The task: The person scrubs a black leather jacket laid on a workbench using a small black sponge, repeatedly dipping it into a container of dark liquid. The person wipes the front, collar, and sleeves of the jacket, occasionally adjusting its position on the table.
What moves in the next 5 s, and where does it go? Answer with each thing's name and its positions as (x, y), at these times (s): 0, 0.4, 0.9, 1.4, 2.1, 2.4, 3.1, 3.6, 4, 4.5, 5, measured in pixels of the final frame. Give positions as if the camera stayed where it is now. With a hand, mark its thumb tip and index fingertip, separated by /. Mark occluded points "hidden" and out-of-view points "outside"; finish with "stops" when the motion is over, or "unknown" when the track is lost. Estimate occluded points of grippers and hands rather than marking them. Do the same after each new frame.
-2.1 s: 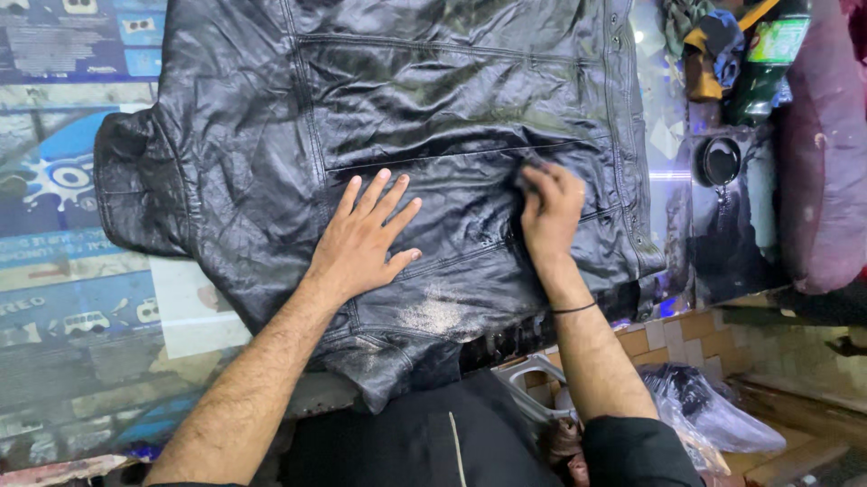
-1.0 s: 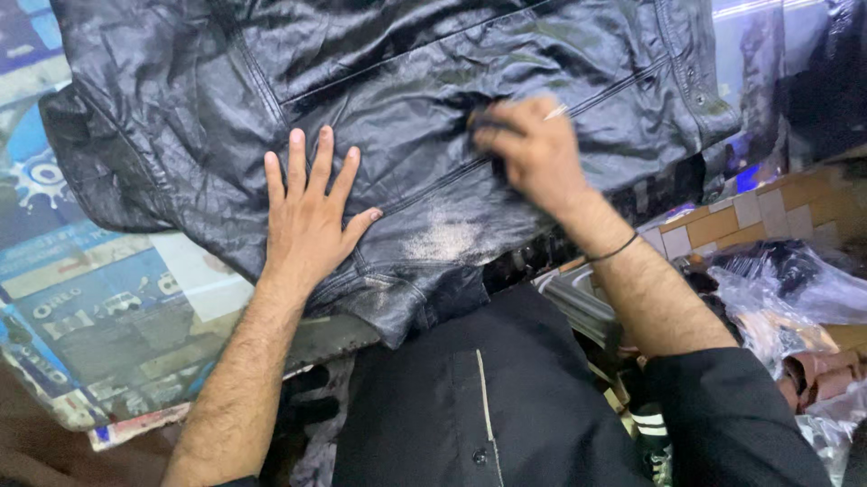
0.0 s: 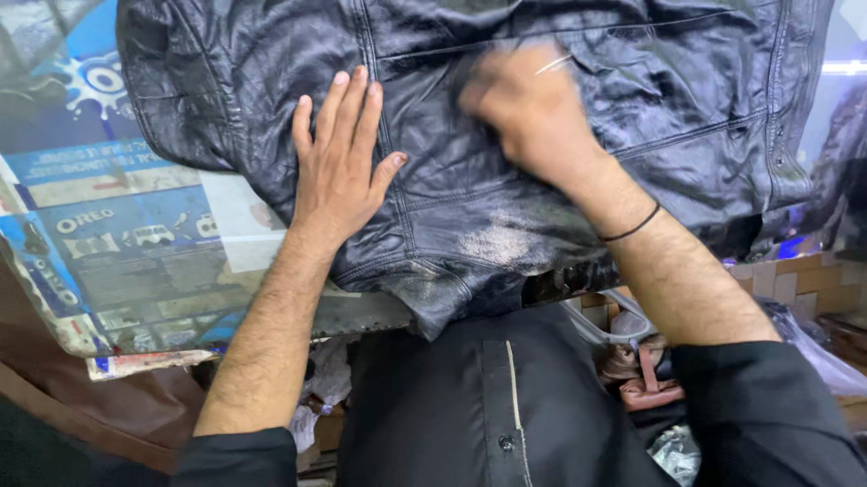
small black sponge: (474, 81) (623, 26) (583, 88) (506, 182) (518, 40) (544, 55) (431, 92) (428, 48) (386, 22) (371, 49) (377, 68)
left hand: (404, 157)/(371, 85) (398, 155)/(371, 89) (415, 191)/(395, 125) (421, 208)/(395, 133) (418, 213)/(381, 126) (419, 215)/(380, 128) (411, 193)/(386, 133) (377, 134)/(364, 81) (358, 128)/(324, 48) (354, 131)/(315, 51) (351, 131)/(324, 55)
right hand: (520, 97)/(496, 86) (627, 70)/(604, 57) (621, 98)/(598, 105) (562, 181)/(541, 172) (527, 60)/(501, 55) (530, 102)/(506, 101) (480, 83)/(456, 79) (457, 72)/(436, 70) (420, 52)/(393, 50) (404, 81)/(380, 69) (408, 103)/(376, 95)

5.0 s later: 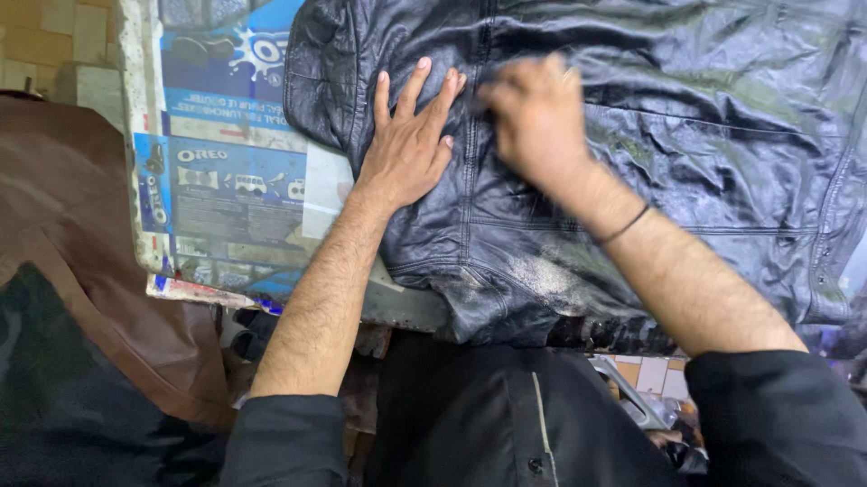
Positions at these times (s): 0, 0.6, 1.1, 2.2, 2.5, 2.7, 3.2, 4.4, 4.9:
small black sponge: (489, 89) (499, 127) (463, 162) (460, 214) (462, 208) (485, 174) (469, 164) (496, 82) (505, 58)
left hand: (445, 138)/(451, 68) (446, 151)/(436, 87) (440, 152)/(431, 89) (463, 254)/(422, 160) (463, 254)/(422, 162) (463, 257)/(426, 164) (467, 256)/(430, 163) (466, 259)/(432, 166) (465, 267)/(430, 175)
right hand: (505, 124)/(481, 111) (511, 149)/(501, 126) (492, 160)/(464, 147) (488, 205)/(463, 197) (482, 209)/(459, 198) (502, 204)/(479, 194) (484, 186)/(468, 171) (518, 97)/(503, 75) (523, 93)/(500, 87)

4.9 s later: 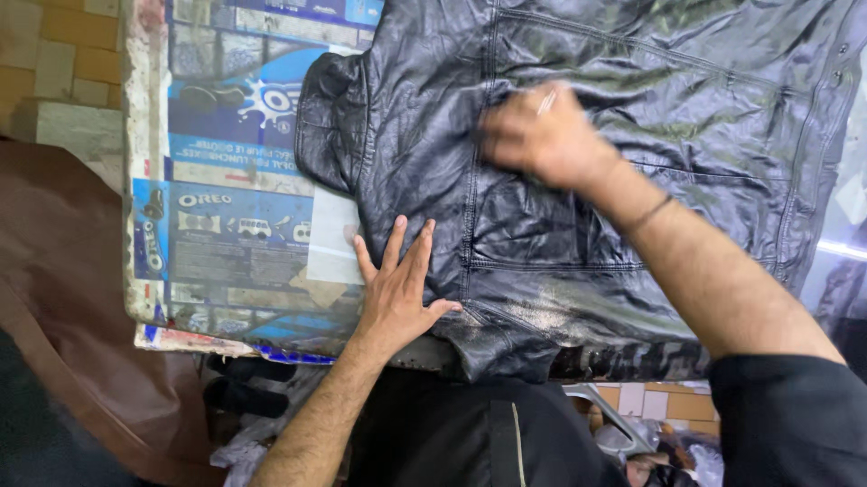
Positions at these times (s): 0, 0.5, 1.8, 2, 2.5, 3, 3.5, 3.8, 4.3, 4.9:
small black sponge: (490, 130) (490, 145) (516, 255) (507, 250) (514, 257) (672, 262) (765, 254) (720, 238) (576, 188) (509, 137)
left hand: (457, 312)/(425, 230) (460, 311)/(425, 226) (468, 273)/(459, 177) (468, 275)/(458, 178) (470, 274)/(466, 180) (468, 276)/(463, 180) (465, 273)/(461, 178) (463, 275)/(456, 181) (465, 273)/(458, 183) (462, 263)/(446, 182)
right hand: (506, 158)/(487, 153) (525, 144)/(497, 134) (532, 275)/(515, 268) (536, 272)/(515, 263) (524, 278)/(517, 258) (657, 264)/(660, 250) (744, 265)/(732, 257) (709, 254)/(703, 243) (585, 220)/(576, 208) (510, 172)/(497, 166)

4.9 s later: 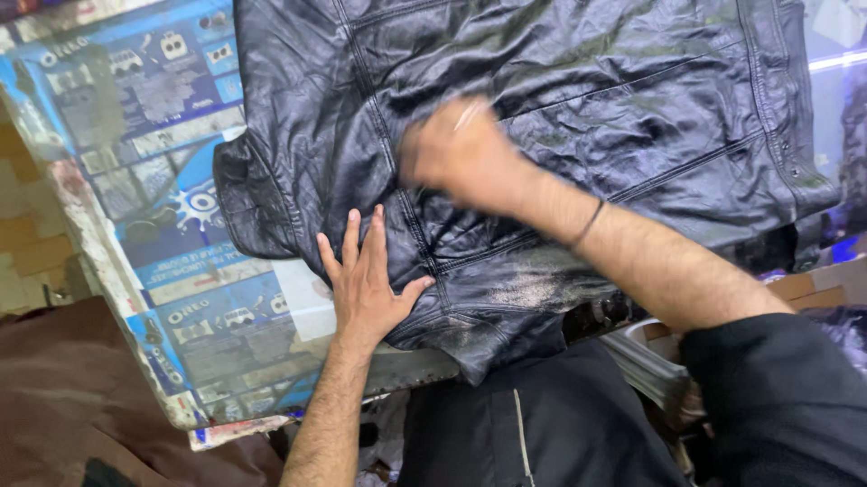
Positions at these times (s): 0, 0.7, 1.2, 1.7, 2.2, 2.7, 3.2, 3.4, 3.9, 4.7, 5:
black leather jacket: (501, 122) (501, 122) (501, 122) (501, 122) (501, 122) (501, 122) (501, 122) (497, 111) (482, 87) (476, 71) (524, 83)
small black sponge: (409, 153) (356, 53) (461, 193) (557, 207) (824, 51) (785, 47) outside stops
left hand: (430, 282)/(375, 217) (424, 287)/(355, 222) (427, 285)/(362, 217) (424, 282)/(368, 213) (430, 265)/(380, 201) (423, 239)/(395, 201) (395, 214)/(379, 187) (368, 168)/(353, 155) (291, 87)/(282, 81) (261, 25)/(247, 7) (408, 206)/(390, 191)
right hand: (429, 184)/(414, 183) (390, 100)/(371, 93) (486, 194)/(481, 173) (587, 217)/(577, 215) (798, 87)/(794, 67) (800, 67)/(799, 43) outside (841, 109)/outside outside outside (812, 72)/outside

